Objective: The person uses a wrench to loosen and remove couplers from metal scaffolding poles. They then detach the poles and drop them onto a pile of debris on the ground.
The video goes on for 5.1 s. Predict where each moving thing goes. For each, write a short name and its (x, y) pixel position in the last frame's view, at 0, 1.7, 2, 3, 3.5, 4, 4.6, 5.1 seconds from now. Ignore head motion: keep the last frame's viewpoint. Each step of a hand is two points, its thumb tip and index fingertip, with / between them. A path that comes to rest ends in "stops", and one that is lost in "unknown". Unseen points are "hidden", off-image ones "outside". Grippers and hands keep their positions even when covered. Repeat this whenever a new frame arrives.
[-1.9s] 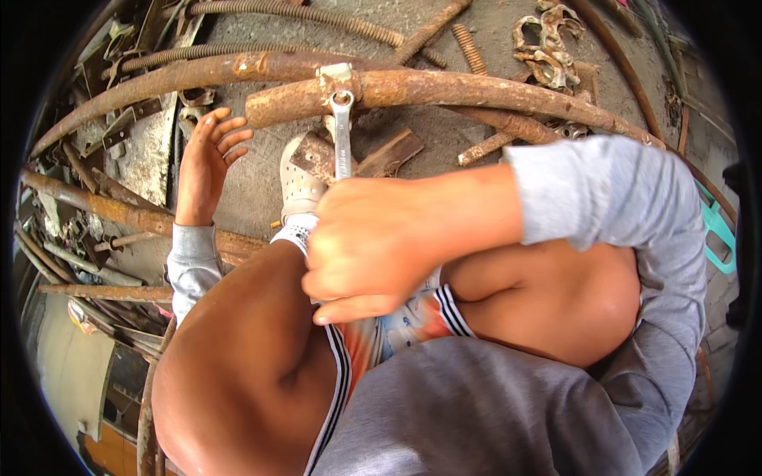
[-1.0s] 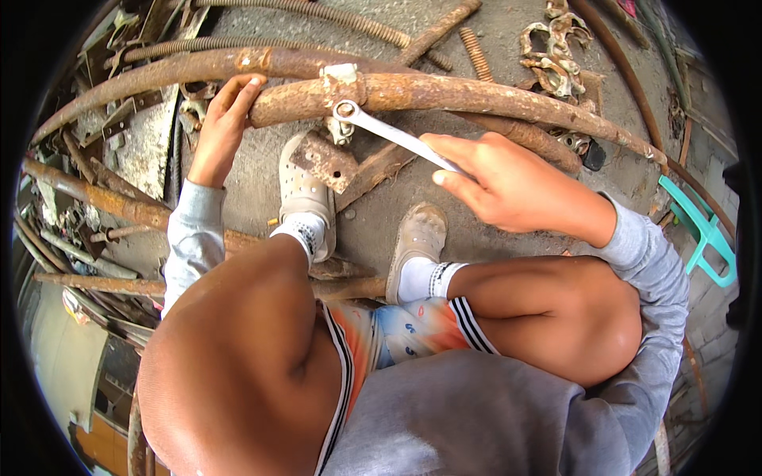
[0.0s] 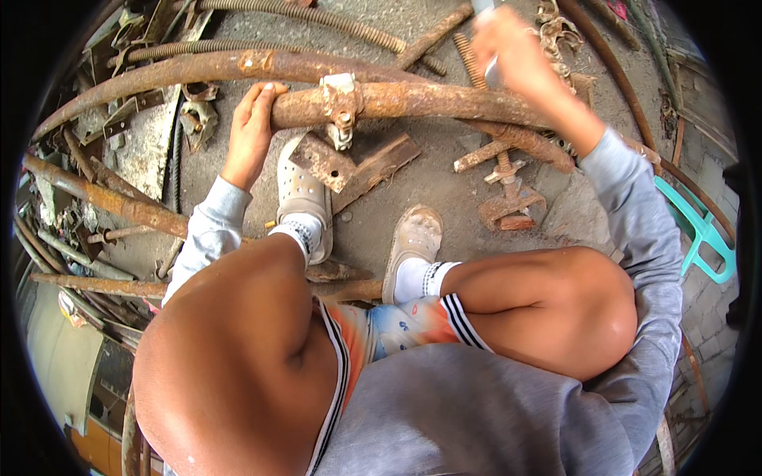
silver combination wrench: (487, 36) hidden hidden hidden (323, 22) (295, 44) (487, 2) (614, 27)
short rusty scaffolding pole: (482, 105) (485, 103) (481, 104) (487, 99) (488, 120) (448, 140) (487, 149) (483, 125)
paint-crusted scaffold coupler: (341, 104) (341, 104) (341, 104) (341, 104) (353, 87) (335, 101) outside hidden
left hand: (269, 87)/(287, 91) (264, 84)/(278, 95) (261, 87)/(276, 97) (266, 77)/(279, 84) (289, 101)/(286, 104) (306, 159)/(294, 139) (305, 207)/(298, 158) (298, 154)/(287, 128)
right hand: (483, 31)/(477, 35) (504, 45)/(492, 62) (485, 50)/(496, 76) (554, 1)/(556, 17) (336, 101)/(339, 57) (345, 57)/(344, 53) unknown

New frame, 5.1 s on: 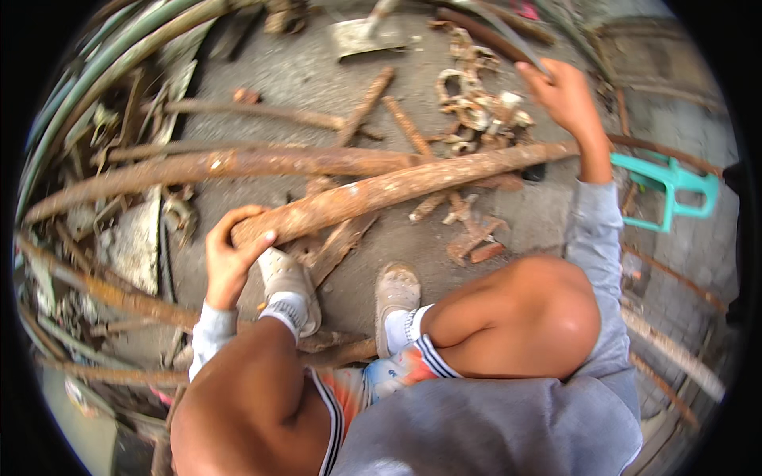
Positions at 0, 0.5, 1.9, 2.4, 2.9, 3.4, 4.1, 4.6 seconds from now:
silver combination wrench: (522, 45) hidden hidden (507, 116) hidden (471, 82) (478, 184) (251, 124)
short rusty scaffolding pole: (423, 180) (400, 182) (348, 119) (290, 102) (194, 126) (46, 180) stops
left hand: (274, 235)/(262, 213) (326, 234)/(313, 192) (352, 132)/(350, 91) (308, 135)/(298, 100) unknown
right hand: (518, 67)/(539, 84) (504, 118)/(527, 125) (492, 160)/(498, 141) (502, 155)/(510, 135) unknown

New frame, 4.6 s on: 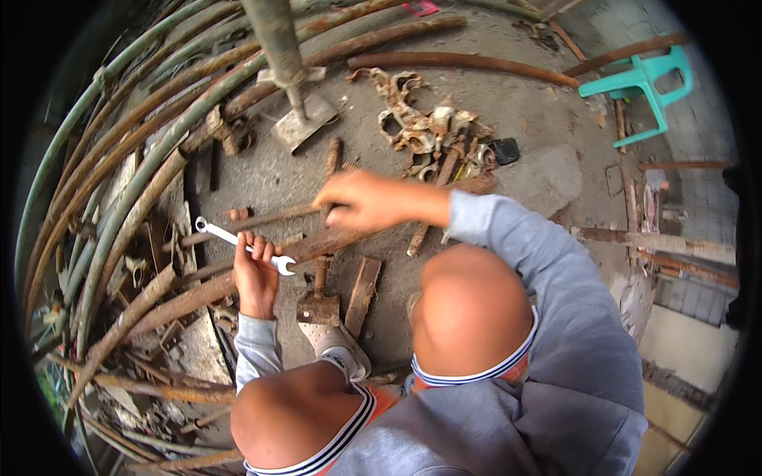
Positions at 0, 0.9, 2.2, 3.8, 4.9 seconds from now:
silver combination wrench: (245, 244) (218, 305) outside (384, 473) (445, 395)
rusty scaffold coupler: hidden (497, 102) (336, 371) hidden hidden
left hand: (235, 234)/(250, 240) (229, 301)/(237, 314) outside (396, 474)/(409, 468) (453, 395)/(463, 401)
right hand: (332, 223)/(318, 205) (507, 109)/(518, 80) (322, 375)/(303, 338) (415, 204)/(421, 200) (437, 140)/(447, 146)

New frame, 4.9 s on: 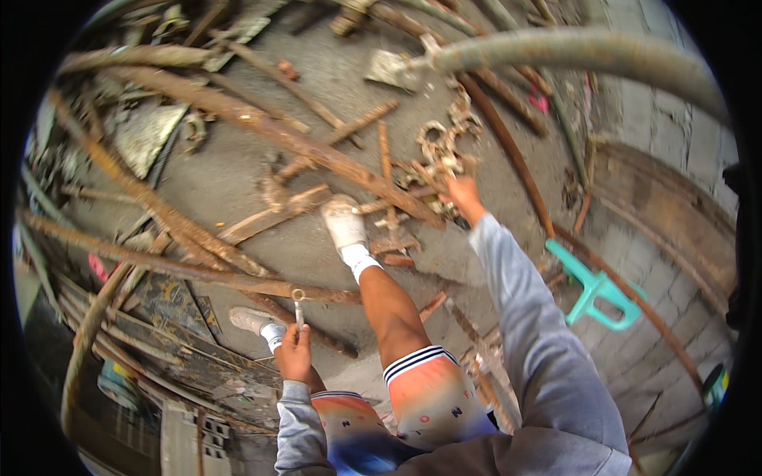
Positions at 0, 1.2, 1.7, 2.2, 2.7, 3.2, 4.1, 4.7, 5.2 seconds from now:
silver combination wrench: (299, 321) (265, 422) (228, 376) (258, 319) (308, 293) (305, 310) (214, 388) (269, 413) (240, 390)
pale scaffold coupler: hidden hidden hidden (448, 165) (432, 159) (442, 160) (252, 282) hidden hidden
left hand: (304, 326)/(307, 335) (268, 420)/(273, 423) (234, 384)/(244, 380) (266, 323)/(268, 337) (314, 294)/(313, 307) (311, 315)/(309, 328) (219, 391)/(230, 391) (271, 413)/(280, 414) (242, 390)/(250, 392)
right hand: (445, 174)/(444, 181) (137, 448)/(138, 435) (304, 252)/(305, 258) (451, 210)/(452, 210) (424, 174)/(446, 164) (442, 168)/(450, 172) (251, 302)/(260, 293) (150, 462)/(150, 459) (351, 228)/(362, 225)

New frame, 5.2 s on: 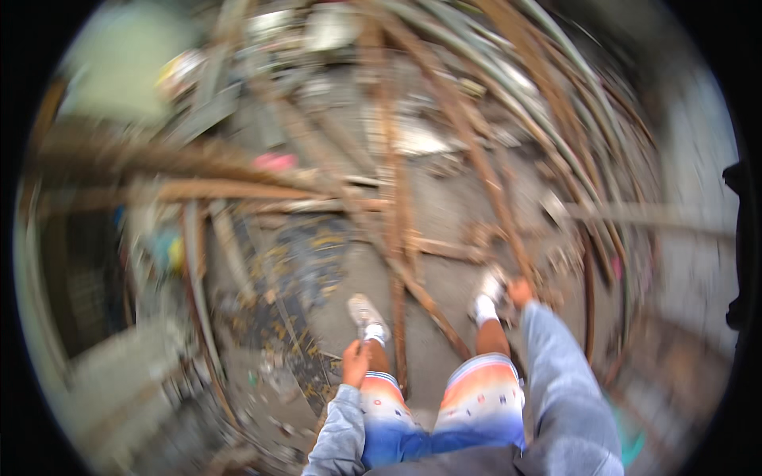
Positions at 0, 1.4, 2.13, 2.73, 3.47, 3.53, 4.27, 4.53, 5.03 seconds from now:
silver combination wrench: (361, 342) (451, 334) (312, 393) (320, 366) (455, 331) (456, 330) (451, 331) (438, 340) (330, 377)
pale scaffold coupler: hidden (529, 278) (256, 287) hidden hidden hidden hidden hidden hidden
rusty scaffold coupler: (535, 280) (535, 280) (535, 280) (535, 280) (535, 280) (535, 280) (551, 272) (534, 276) (313, 290)
left hand: (366, 342)/(366, 349) (458, 336)/(455, 343) (316, 392)/(322, 392) (328, 366)/(333, 367) (455, 331)/(454, 338) (458, 333)/(456, 339) (456, 335)/(456, 339) (447, 345)/(446, 350) (336, 377)/(342, 378)
right hand: (504, 282)/(507, 286) (529, 288)/(527, 290) (264, 289)/(262, 292) (379, 309)/(377, 310) (535, 295)/(536, 294) (532, 291)/(536, 289) (553, 281)/(557, 276) (543, 281)/(542, 271) (324, 288)/(324, 276)

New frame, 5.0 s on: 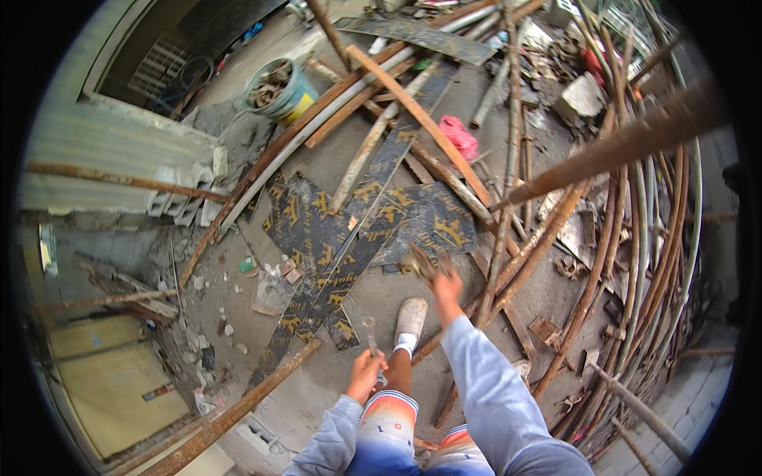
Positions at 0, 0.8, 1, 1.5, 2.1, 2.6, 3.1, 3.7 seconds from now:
silver combination wrench: (374, 349) (396, 349) (422, 352) (488, 375) (468, 383) (463, 388) (432, 357) (331, 382)
open rusty scaffold coupler: (572, 399) (572, 399) (572, 399) (572, 399) (564, 399) (552, 398) (537, 369) (237, 98)
left hand: (382, 354)/(385, 358) (401, 358)/(403, 359) (424, 358)/(422, 360) (487, 381)/(483, 386) (467, 392)/(462, 399) (463, 397)/(459, 404) (433, 367)/(426, 374) (336, 382)/(339, 389)
right hand: (437, 272)/(441, 262) (478, 370)/(472, 375) (501, 381)/(495, 384) (525, 393)/(525, 391) (548, 404)/(555, 407) (544, 398)/(542, 398) (525, 383)/(523, 385) (298, 155)/(296, 159)

